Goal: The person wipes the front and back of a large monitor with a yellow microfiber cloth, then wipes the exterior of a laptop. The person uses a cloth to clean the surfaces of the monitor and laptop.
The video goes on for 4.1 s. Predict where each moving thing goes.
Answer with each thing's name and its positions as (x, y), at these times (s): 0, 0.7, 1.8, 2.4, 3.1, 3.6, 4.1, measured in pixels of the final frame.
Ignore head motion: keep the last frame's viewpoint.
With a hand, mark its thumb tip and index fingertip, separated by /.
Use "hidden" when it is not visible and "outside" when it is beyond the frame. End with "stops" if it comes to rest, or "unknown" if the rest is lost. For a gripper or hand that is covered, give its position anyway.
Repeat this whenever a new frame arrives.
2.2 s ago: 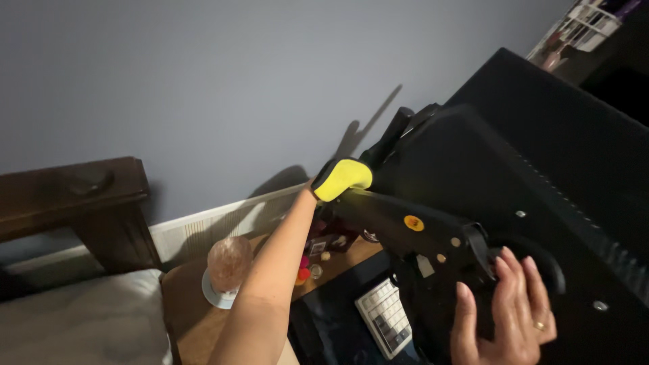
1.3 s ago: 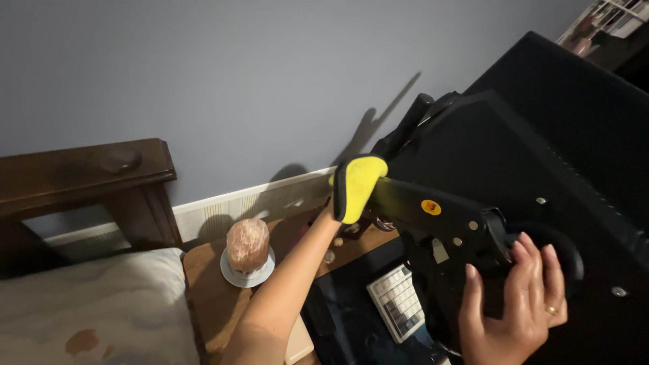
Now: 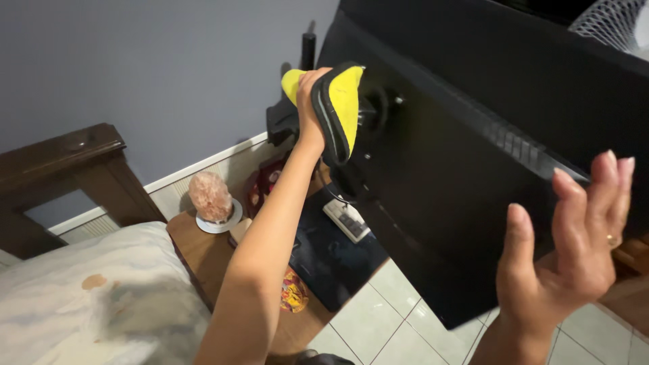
yellow microfiber cloth: (336, 106) (452, 139) (434, 233) (509, 176) (511, 137) (388, 71) (351, 22)
black curved monitor: (467, 142) (513, 148) (526, 153) (531, 157) (497, 156) (499, 157) (481, 142)
left hand: (344, 85)/(341, 76) (527, 158)/(530, 135) (499, 274)/(489, 227) (596, 224)/(612, 167) (603, 157)/(575, 82) (446, 54)/(413, 21) outside
right hand: (513, 203)/(556, 177) (589, 232)/outside (594, 243)/(646, 215) (636, 266)/(623, 211) (579, 243)/(596, 212) (534, 220)/(609, 196) (520, 222)/(562, 204)

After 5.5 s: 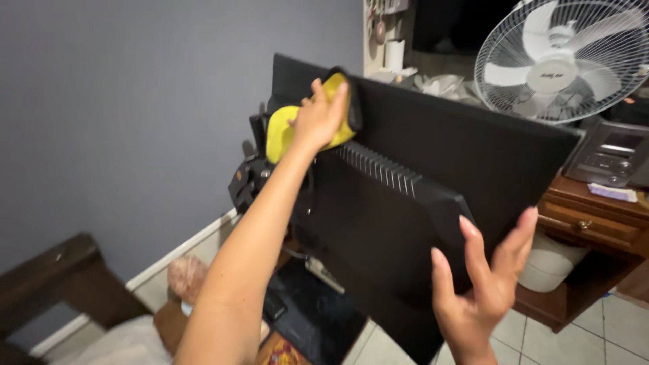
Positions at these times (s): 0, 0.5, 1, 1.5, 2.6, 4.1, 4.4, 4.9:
yellow microfiber cloth: (312, 122) (398, 173) (431, 221) (385, 263) (195, 361) outside outside outside
black curved monitor: (406, 198) (420, 179) (416, 178) (388, 187) (246, 230) (129, 237) (129, 235) (123, 224)
left hand: (343, 88)/(313, 79) (477, 183)/(427, 122) (537, 299)/(501, 220) (498, 331)/(455, 263) outside/(208, 356) outside outside outside
right hand: (436, 251)/(461, 224) (477, 263)/(530, 230) (566, 293)/(559, 234) (531, 358)/(509, 262) outside/(294, 339) outside/(207, 350) outside/(231, 323) outside/(233, 300)

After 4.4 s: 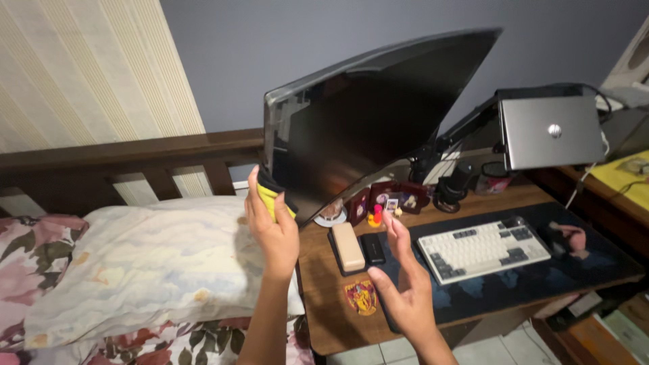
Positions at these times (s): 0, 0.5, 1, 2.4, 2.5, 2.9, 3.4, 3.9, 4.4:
yellow microfiber cloth: (274, 198) (250, 174) (228, 156) (253, 121) (317, 148) (339, 164) (367, 30) (249, 57) (296, 59)
black curved monitor: (367, 124) (356, 118) (336, 113) (340, 79) stops
left hand: (278, 194)/(254, 169) (253, 170)/(236, 150) (229, 150)/(208, 137) (294, 139)/(286, 113) (332, 147)/(333, 118) (331, 123)/(320, 97) (239, 35)/(215, 17) (238, 40)/(209, 5) (243, 50)/(226, 34)
right hand: (372, 269)/(393, 220) (372, 255)/(392, 212) (354, 214)/(371, 176) (345, 142)/(325, 134) (359, 138)/(328, 137) (360, 157)/(342, 160) (346, 70)/(355, 38) (226, 63)/(213, 30) (294, 53)/(286, 29)

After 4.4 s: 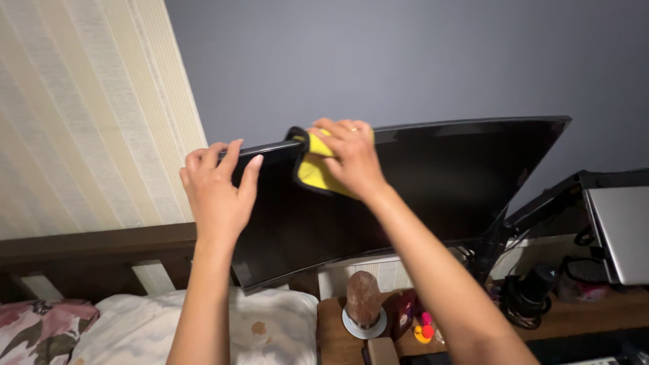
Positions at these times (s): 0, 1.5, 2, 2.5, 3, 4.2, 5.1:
yellow microfiber cloth: (324, 162) (493, 177) (433, 209) (337, 173) (272, 206) (443, 219) (401, 243)
black curved monitor: (380, 193) (376, 190) (376, 187) (378, 183) (377, 185) (375, 186) (373, 182)
left hand: (259, 160)/(241, 143) (255, 157)/(242, 148) (256, 156)/(243, 145) (257, 155)/(244, 142) (251, 154)/(241, 143) (239, 160)/(238, 149) (240, 158)/(238, 148)
right hand: (322, 155)/(312, 131) (484, 165)/(515, 162) (412, 203)/(442, 196) (316, 206)/(313, 188) (262, 230)/(253, 213) (430, 212)/(463, 197) (386, 233)/(419, 227)

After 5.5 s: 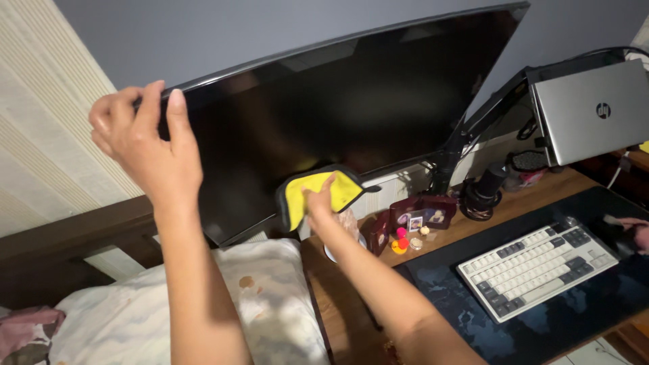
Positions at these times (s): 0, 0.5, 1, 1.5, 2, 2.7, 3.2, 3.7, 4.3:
yellow microfiber cloth: (318, 196) (252, 231) (246, 208) (367, 140) (479, 149) outside outside (619, 189) (586, 140)
left hand: (178, 106)/(168, 95) (181, 106)/(167, 96) (184, 105)/(166, 98) (248, 102)/(222, 95) (438, 96)/(410, 73) (648, 108)/(614, 80) (605, 138)/(580, 118) (528, 151)/(509, 136) (522, 144)/(507, 136)
right hand: (304, 190)/(335, 176) (240, 229)/(272, 215) (253, 197)/(247, 183) (372, 141)/(379, 110) (487, 149)/(498, 116) outside outside outside/(634, 168) (559, 149)/(578, 127)

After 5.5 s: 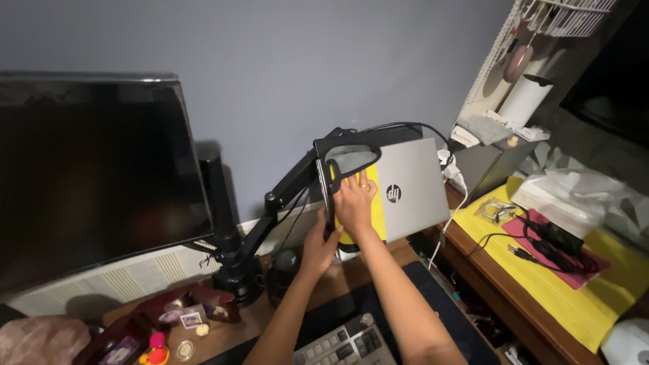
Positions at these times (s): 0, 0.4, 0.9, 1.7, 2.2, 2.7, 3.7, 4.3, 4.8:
yellow microfiber cloth: (355, 193) (386, 178) (418, 176) (435, 206) (404, 217) (363, 234) (348, 186) (355, 176) (362, 179)
right hand: (338, 190)/(339, 181) (367, 170)/(370, 164) (406, 162)/(405, 161) (422, 193)/(433, 180) (389, 207)/(397, 194) (341, 237)/(349, 222) (327, 189)/(327, 177) (356, 154)/(361, 152) (359, 154)/(365, 157)

